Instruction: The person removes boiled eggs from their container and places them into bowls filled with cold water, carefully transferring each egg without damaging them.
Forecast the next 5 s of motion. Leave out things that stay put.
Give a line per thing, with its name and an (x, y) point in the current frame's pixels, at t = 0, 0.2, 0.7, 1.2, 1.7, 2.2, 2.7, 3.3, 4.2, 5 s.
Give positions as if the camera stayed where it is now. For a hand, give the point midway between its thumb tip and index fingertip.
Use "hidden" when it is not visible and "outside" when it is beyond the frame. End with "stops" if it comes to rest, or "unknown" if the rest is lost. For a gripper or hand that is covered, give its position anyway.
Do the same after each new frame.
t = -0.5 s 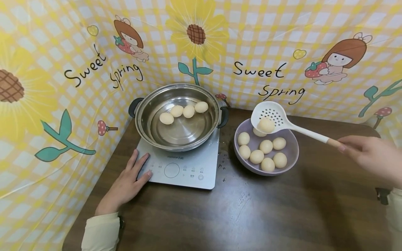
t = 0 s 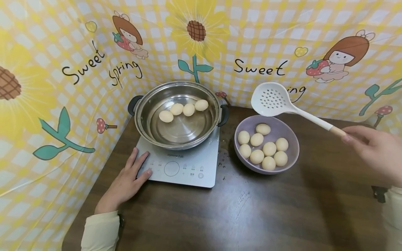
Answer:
white slotted spoon with wooden handle: (299, 112) (287, 104) (235, 94) (232, 99) (230, 108) (227, 112) (222, 113) (207, 128) (204, 132) (222, 125)
pale boiled egg: (202, 105) (202, 105) (202, 105) (202, 105) (204, 113) (206, 121) (200, 128) (178, 140) (170, 125) (187, 119)
right hand: (333, 133) (318, 127) (267, 112) (259, 106) (255, 109) (256, 115) (251, 120) (233, 131) (227, 134) (248, 129)

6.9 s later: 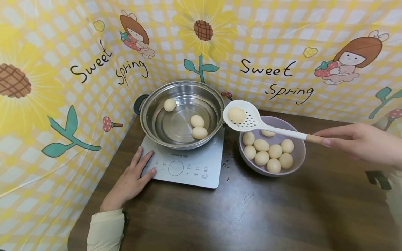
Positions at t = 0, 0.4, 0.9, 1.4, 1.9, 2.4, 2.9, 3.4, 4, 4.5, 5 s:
white slotted spoon with wooden handle: (274, 130) (286, 136) (292, 144) (309, 136) (311, 115) (252, 112) (215, 116) (215, 112) (205, 125) (203, 134) (203, 134)
pale boiled egg: (237, 115) (249, 121) (258, 130) (269, 135) (256, 133) stops
pale boiled egg: (199, 132) (199, 132) (199, 132) (199, 132) (199, 132) (199, 132) (199, 132) (199, 132) (161, 139) (162, 142) (158, 140)
right hand: (310, 138) (321, 145) (326, 153) (344, 152) (345, 143) (285, 135) (242, 134) (237, 132) (230, 140) (230, 144) (227, 142)

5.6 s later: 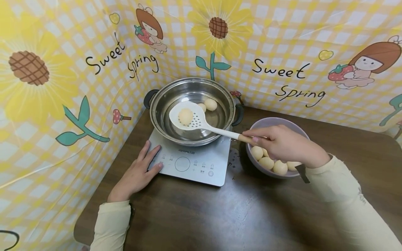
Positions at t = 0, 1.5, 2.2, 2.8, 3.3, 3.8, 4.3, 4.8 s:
white slotted spoon with wooden handle: (216, 130) (232, 129) (243, 129) (258, 130) (270, 132) (287, 136) (310, 142) (325, 142)
pale boiled egg: (186, 116) (210, 115) (218, 115) (231, 116) (237, 123) (257, 124) (274, 131) (285, 136)
right hand: (239, 139) (263, 135) (280, 137) (295, 139) (310, 142) (333, 150) (354, 159) (360, 164)

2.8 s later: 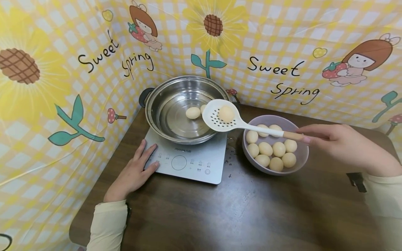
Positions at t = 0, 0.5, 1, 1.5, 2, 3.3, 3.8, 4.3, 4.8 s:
white slotted spoon with wooden handle: (254, 128) (266, 130) (282, 134) (305, 140) (319, 139) (295, 120) (245, 107) (230, 115) (214, 129)
pale boiled egg: (227, 114) (232, 121) (252, 121) (268, 128) (279, 133) (269, 139) stops
pale boiled egg: (203, 109) (203, 109) (203, 109) (203, 109) (203, 109) (203, 109) (203, 109) (203, 109) (173, 138)
right hand: (290, 136) (304, 139) (327, 146) (347, 156) (353, 160) (336, 148) (278, 130) (254, 130) (243, 140)

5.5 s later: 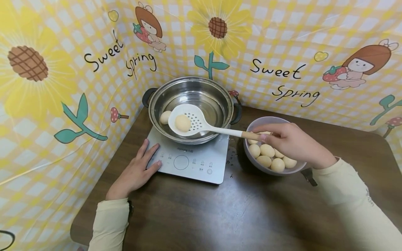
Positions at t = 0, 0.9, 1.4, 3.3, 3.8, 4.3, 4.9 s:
white slotted spoon with wooden handle: (217, 130) (234, 125) (249, 122) (328, 144) (330, 143) (333, 141) (330, 136)
pale boiled egg: (183, 123) (206, 112) (221, 108) (289, 125) (282, 139) stops
right hand: (248, 135) (266, 130) (282, 128) (368, 160) unknown

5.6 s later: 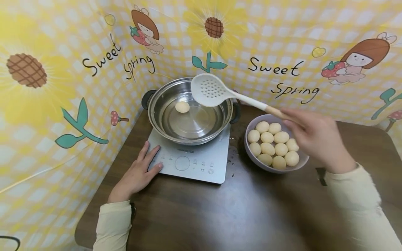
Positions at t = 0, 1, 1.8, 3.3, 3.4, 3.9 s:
white slotted spoon with wooden handle: (242, 98) (200, 120) (230, 104) (226, 116) (227, 115) (238, 114)
pale boiled egg: (182, 107) (175, 130) (207, 119) (196, 112) (198, 112) (209, 109)
right hand: (275, 118) (224, 125) (254, 112) (258, 115) (260, 115) (271, 115)

